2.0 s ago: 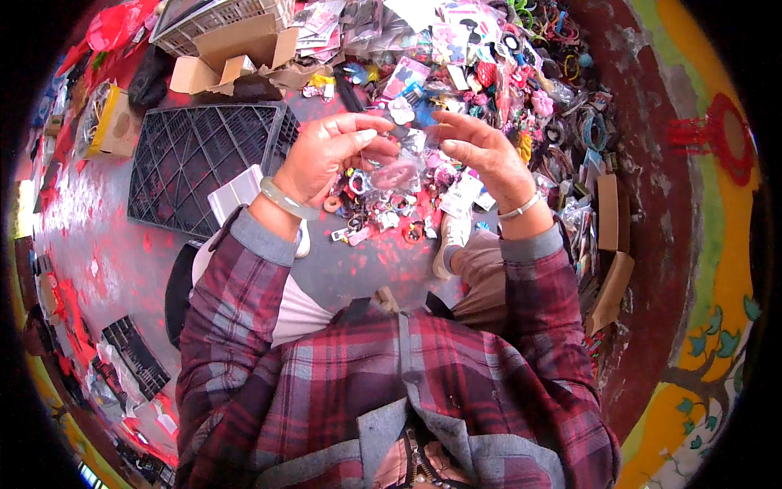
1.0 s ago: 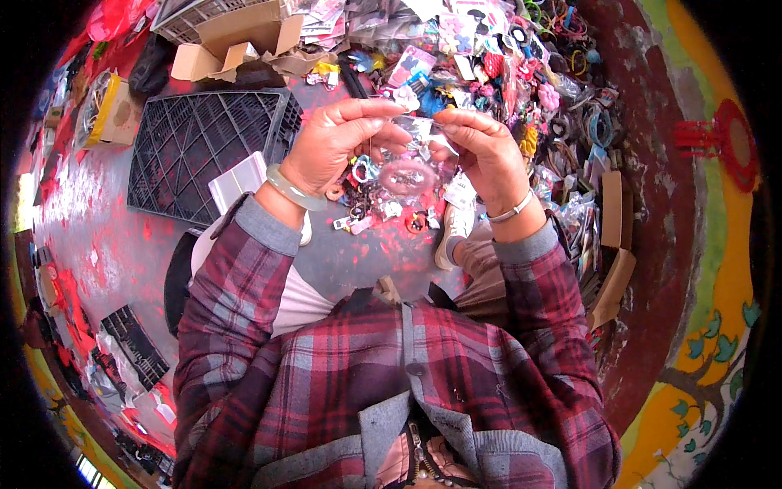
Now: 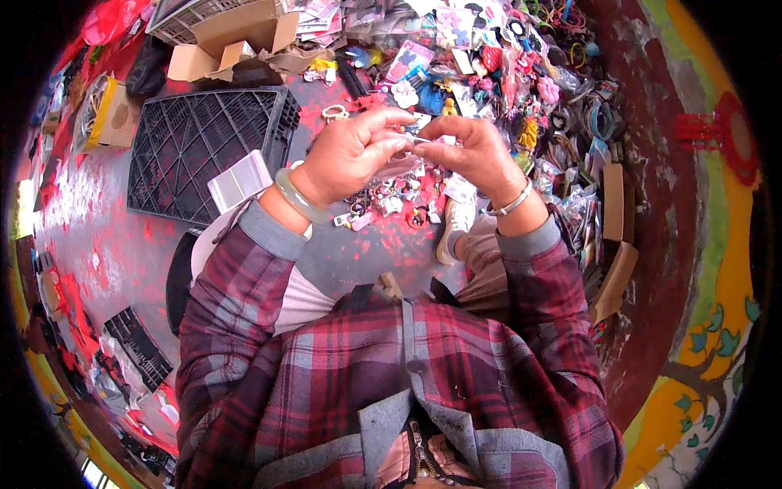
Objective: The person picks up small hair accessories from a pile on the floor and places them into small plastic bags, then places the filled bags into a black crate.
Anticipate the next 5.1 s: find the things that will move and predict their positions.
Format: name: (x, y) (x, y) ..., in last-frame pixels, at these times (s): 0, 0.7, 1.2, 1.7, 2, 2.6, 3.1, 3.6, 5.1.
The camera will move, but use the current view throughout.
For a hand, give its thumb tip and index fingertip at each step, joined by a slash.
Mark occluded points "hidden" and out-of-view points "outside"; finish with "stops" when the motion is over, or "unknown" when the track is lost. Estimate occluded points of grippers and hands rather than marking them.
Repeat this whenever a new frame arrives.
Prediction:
clear bag with pink fuzzy hair tie: (401, 163) (399, 163) (417, 160) (395, 114) (399, 110) (292, 57) (171, 295) (232, 266) hidden
left hand: (396, 142)/(410, 121) (390, 133)/(397, 138) (377, 106)/(401, 125) (372, 106)/(391, 110) (372, 102)/(390, 105) (262, 69)/(284, 62) (167, 307)/(168, 303) (227, 272)/(225, 269) (206, 256)/(204, 259)
right hand: (422, 144)/(422, 134) (436, 142)/(434, 141) (466, 101)/(456, 112) (437, 120)/(426, 130) (423, 141)/(420, 145) (436, 148)/(430, 145) (419, 201)/(417, 198) (420, 216)/(420, 216) (390, 260)/(396, 257)

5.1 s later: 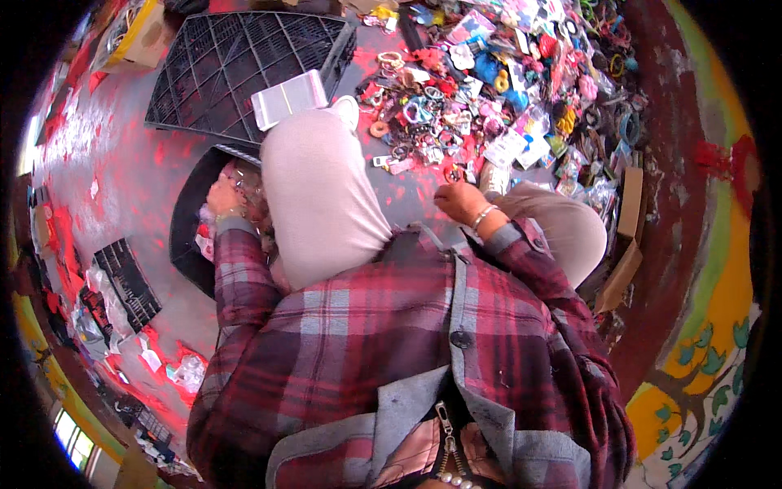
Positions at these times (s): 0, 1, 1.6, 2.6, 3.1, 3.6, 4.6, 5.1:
left hand: (228, 175)/(225, 180) outside outside outside outside outside outside outside
right hand: (436, 202)/(440, 201) (433, 114)/(426, 96) (444, 120)/(442, 110) (430, 96)/(437, 84) (448, 93)/(453, 84) (464, 114)/(465, 101) (451, 89)/(451, 70) (444, 159)/(443, 157)

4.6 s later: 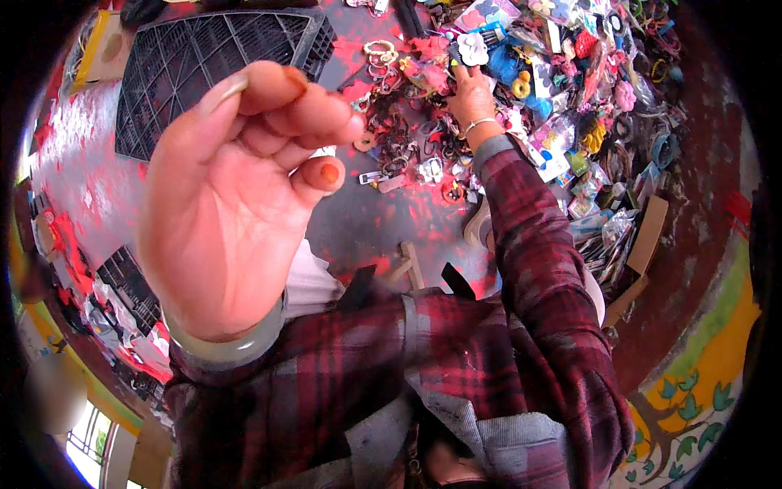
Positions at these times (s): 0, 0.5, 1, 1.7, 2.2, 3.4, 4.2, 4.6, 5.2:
pink and blue accessory card with white back: (487, 15) (487, 15) (487, 15) (487, 15) (487, 15) (487, 15) (491, 9) (449, 11) (411, 21)
magenta feather hair clip: (445, 120) (445, 120) (446, 109) (453, 123) (461, 126) hidden (458, 123) stops
left hand: (207, 107)/(275, 80) (201, 116)/(270, 89) (214, 96)/(279, 80) (217, 101)/(281, 85) (194, 113)/(250, 96) (188, 103)/(233, 110) (313, 42)/(385, 57) outside/(424, 8) outside
right hand: (454, 96)/(456, 72) (441, 175)/(441, 172) (450, 119)/(457, 109) (416, 131)/(416, 124) (450, 139)/(450, 134) (445, 81)/(444, 81) (491, 22)/(506, 23) (464, 30)/(465, 31) (496, 24)/(497, 22)

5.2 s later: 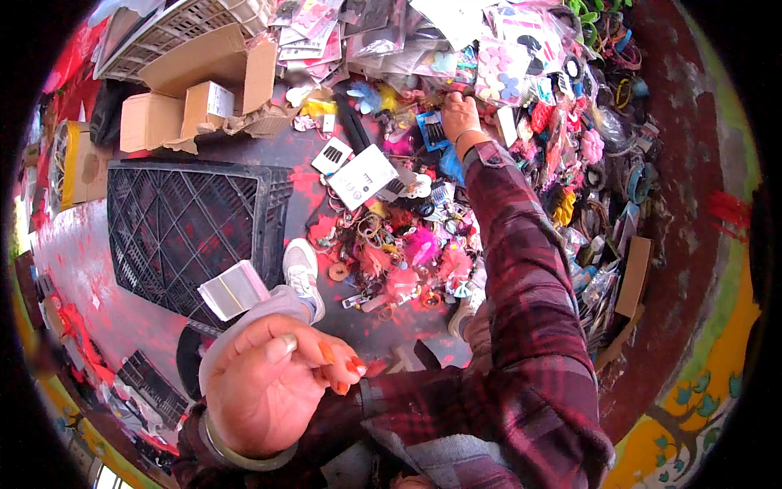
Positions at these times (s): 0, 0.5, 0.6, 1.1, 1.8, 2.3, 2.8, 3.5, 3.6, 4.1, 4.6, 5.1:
yellow fluffy hair tie: (386, 97) (386, 97) (386, 97) (386, 97) (386, 97) (386, 97) (386, 97) (386, 97) (386, 97) (386, 97) (394, 125) (424, 209)
light blue fluffy hair tie: (364, 97) (364, 97) (364, 97) (364, 97) (364, 97) (364, 97) (364, 97) (364, 97) (364, 97) (364, 97) (369, 104) (314, 138)
clear bag of pastel hair bands: hidden hidden hidden hidden hidden hidden (435, 91) (417, 150) (425, 167) (406, 189) stops
left hand: (269, 342)/(313, 351) (279, 383)/(326, 393) (286, 390)/(332, 401) (280, 346)/(323, 351) (264, 353)/(302, 364) (261, 317)/(300, 325) (259, 310)/(298, 313) (261, 369)/(302, 375) (264, 372)/(304, 379) (262, 354)/(302, 359) (241, 328)/(276, 333) (267, 395)/(304, 405)
right hand: (449, 115)/(450, 111) (486, 143)/(487, 141) (483, 142)/(485, 138) (405, 120)/(410, 92) (406, 180)/(408, 171) (423, 107)/(410, 95) (429, 108)/(422, 102) (440, 188)/(433, 184) (440, 216)/(434, 212) (388, 140)/(379, 123) (388, 121)/(394, 116) (421, 197)/(424, 191)

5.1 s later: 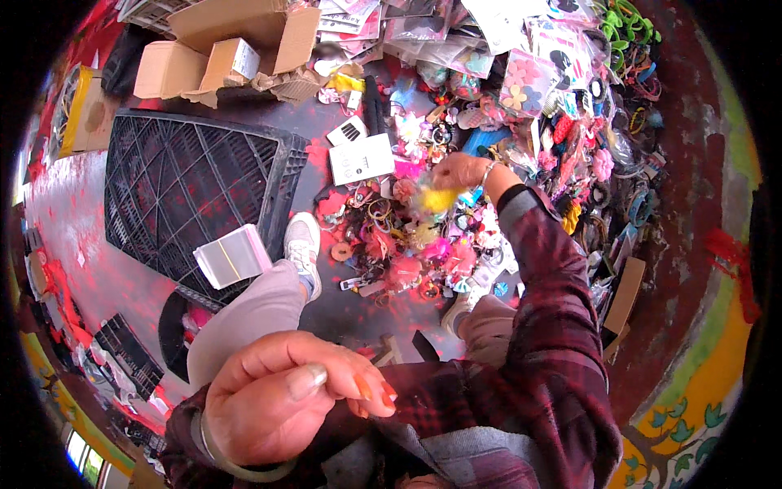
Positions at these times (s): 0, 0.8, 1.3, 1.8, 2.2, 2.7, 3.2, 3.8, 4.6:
long pack of multicolored hair ties: hidden hidden hidden (513, 152) (515, 170) (458, 229) (456, 242) (380, 226) (229, 230)
yellow fluffy hair tie: (437, 199) (398, 268) stops
light blue fluffy hair tie: (403, 90) (405, 95) (421, 261) stops
left hand: (301, 376)/(349, 387) (246, 315)/(306, 346) (322, 414)/(369, 422) (386, 331)/(418, 331) (418, 343)/(447, 346) (415, 337)/(442, 337) (437, 345)/(455, 348) (481, 418)/(487, 420) (467, 409)/(478, 413)
right hand: (435, 187)/(438, 182) (407, 92)/(408, 92) (483, 188)/(482, 188) (510, 145)/(510, 142) (494, 165)/(499, 160) (441, 227)/(436, 204) (442, 231)/(437, 205) (394, 219)/(388, 199) (270, 187)/(265, 163)

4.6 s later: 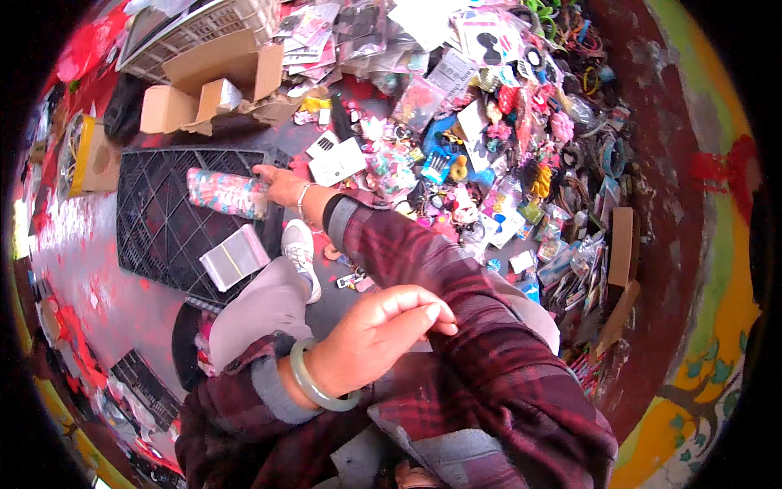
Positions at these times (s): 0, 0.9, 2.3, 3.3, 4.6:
pink-topped packet of colorful clips: hidden (498, 110) (410, 150) (388, 191) (200, 195)
left hand: (432, 308)/(450, 320) (439, 307)/(454, 316) (438, 306)/(452, 317) (433, 313)/(451, 326) (417, 334)/(438, 341)
right hand: (262, 190)/(257, 172) (500, 119)/(501, 118) (477, 122)/(458, 123) (430, 161)/(418, 165) (233, 181)/(227, 182)

